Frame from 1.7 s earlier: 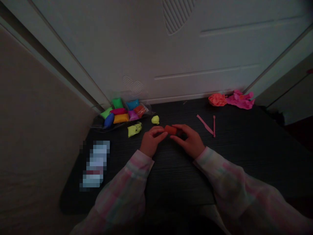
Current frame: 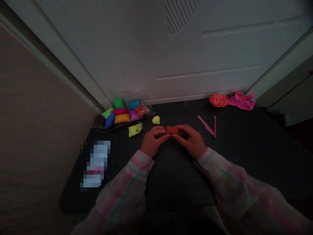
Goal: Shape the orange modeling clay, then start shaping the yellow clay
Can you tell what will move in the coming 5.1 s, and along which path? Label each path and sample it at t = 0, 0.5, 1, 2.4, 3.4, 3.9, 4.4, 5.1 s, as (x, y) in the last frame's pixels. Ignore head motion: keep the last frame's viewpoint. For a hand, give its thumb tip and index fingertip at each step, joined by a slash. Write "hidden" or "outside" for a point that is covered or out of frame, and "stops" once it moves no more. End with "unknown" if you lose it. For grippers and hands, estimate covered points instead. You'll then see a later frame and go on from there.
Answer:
orange modeling clay piece: (172, 130) (172, 131) (170, 131) (174, 136) (164, 135) (159, 136) (153, 132) (157, 136)
left hand: (169, 136)/(169, 134) (169, 135)/(168, 133) (171, 138)/(169, 130) (174, 142)/(173, 132) (171, 139)/(169, 129) (170, 134)/(168, 132) (165, 130)/(163, 135) (170, 134)/(164, 137)
right hand: (173, 136)/(173, 129) (172, 137)/(172, 130) (172, 137)/(169, 129) (176, 135)/(175, 134) (171, 141)/(165, 134) (173, 137)/(169, 135) stops

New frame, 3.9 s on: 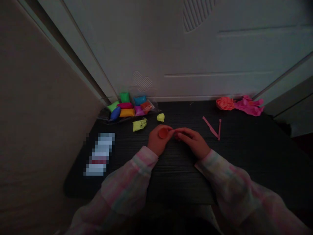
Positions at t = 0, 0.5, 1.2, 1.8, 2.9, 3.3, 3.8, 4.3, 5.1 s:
orange modeling clay piece: (163, 133) (158, 128) (161, 132) (170, 139) (168, 139) (167, 138) (170, 139) (171, 141) (172, 143)
left hand: (174, 132)/(172, 130) (170, 128)/(167, 132) (174, 132)/(168, 135) (172, 138)/(170, 142) (175, 135)/(172, 139) (174, 136)/(172, 139) (173, 137)/(173, 140) (172, 138)/(173, 141) (173, 139)/(173, 143)
right hand: (178, 135)/(173, 133) (178, 135)/(174, 133) (178, 135)/(175, 134) (169, 148)/(172, 135) (178, 140)/(177, 131) (177, 141)/(175, 132) (172, 146)/(172, 137) (174, 139)/(175, 138) (175, 141)/(175, 140)

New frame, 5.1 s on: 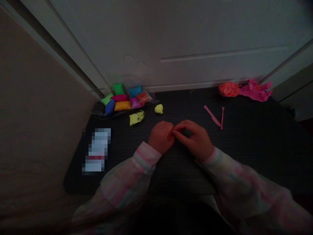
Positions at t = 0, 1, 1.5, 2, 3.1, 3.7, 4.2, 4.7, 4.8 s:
left hand: (173, 131)/(173, 135) (173, 129)/(172, 133) (174, 128)/(173, 132) (175, 128)/(173, 133) (175, 136)/(173, 136) (177, 137)/(174, 137) (181, 141)/(177, 138) stops
right hand: (174, 133)/(174, 132) (175, 134)/(175, 132) (173, 138)/(171, 136) (173, 138)/(170, 137) (175, 139)/(171, 136) (175, 139)/(172, 137) (177, 140)/(173, 138) stops

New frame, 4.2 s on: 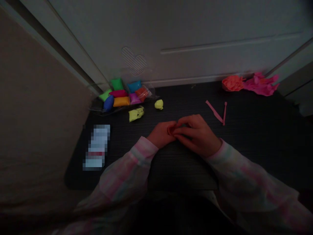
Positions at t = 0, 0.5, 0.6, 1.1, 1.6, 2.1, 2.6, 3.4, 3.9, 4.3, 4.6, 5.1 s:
orange modeling clay piece: (171, 131) (171, 131) (170, 130) (167, 119) (171, 121) (174, 118) (173, 120) (174, 121) (175, 122) (177, 114) (176, 116) (175, 116)
left hand: (181, 137)/(178, 134) (182, 137)/(178, 135) (183, 138)/(179, 134) (173, 132)/(172, 117) (174, 133)/(173, 114) (174, 127)/(172, 109) (171, 129)/(172, 113) (173, 128)/(173, 120) (173, 128)/(173, 122) (175, 122)/(171, 110) (175, 122)/(173, 116) (175, 120)/(176, 118)
right hand: (177, 136)/(174, 134) (178, 136)/(174, 134) (178, 137)/(174, 133) (186, 125)/(182, 114) (174, 128)/(174, 121) (177, 124)/(176, 117) (177, 127)/(175, 120) (176, 127)/(174, 121) (175, 128)/(174, 122) (177, 124)/(176, 116) stops

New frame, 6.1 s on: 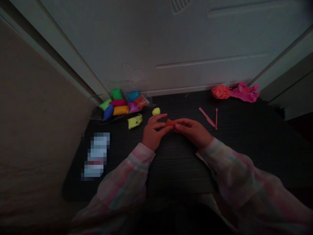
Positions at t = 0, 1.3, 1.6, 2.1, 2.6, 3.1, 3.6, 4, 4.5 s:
left hand: (171, 128)/(171, 127) (172, 130)/(170, 128) (172, 130)/(171, 129) (171, 129)/(171, 128) (170, 129)/(169, 127) (170, 129)/(169, 127) (174, 131)/(168, 118) (174, 131)/(171, 126) (171, 126)/(170, 123)
right hand: (175, 127)/(173, 123) (177, 125)/(175, 125) (177, 125)/(175, 126) (178, 124)/(175, 124) (177, 123)/(175, 124) (176, 123)/(175, 124) (173, 130)/(172, 126) (172, 131)/(172, 130) (173, 129)/(171, 126)

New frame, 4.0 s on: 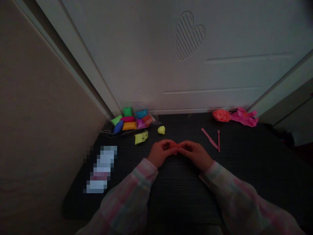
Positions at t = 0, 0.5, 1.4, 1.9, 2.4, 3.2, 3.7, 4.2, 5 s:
orange modeling clay piece: (176, 147) (176, 145) (176, 146) (177, 137) (178, 141) (152, 145) (163, 136) (169, 131) (180, 124)
yellow clay lump: (161, 130) (161, 130) (161, 130) (161, 130) (161, 130) (161, 130) (183, 133) (200, 140) (178, 141)
left hand: (179, 150)/(176, 145) (176, 145)/(175, 141) (176, 148)/(177, 144) (167, 138)/(166, 135) (174, 143)/(175, 142) (149, 129)/(152, 142) (166, 135)/(165, 128) (184, 125)/(186, 123) (185, 152)/(182, 140)
right hand: (176, 150)/(176, 149) (178, 148)/(175, 145) (177, 149)/(176, 145) (187, 136)/(187, 135) (181, 143)/(182, 141) (167, 138)/(167, 127) (183, 128)/(181, 128) (200, 121)/(200, 135) (176, 142)/(178, 139)

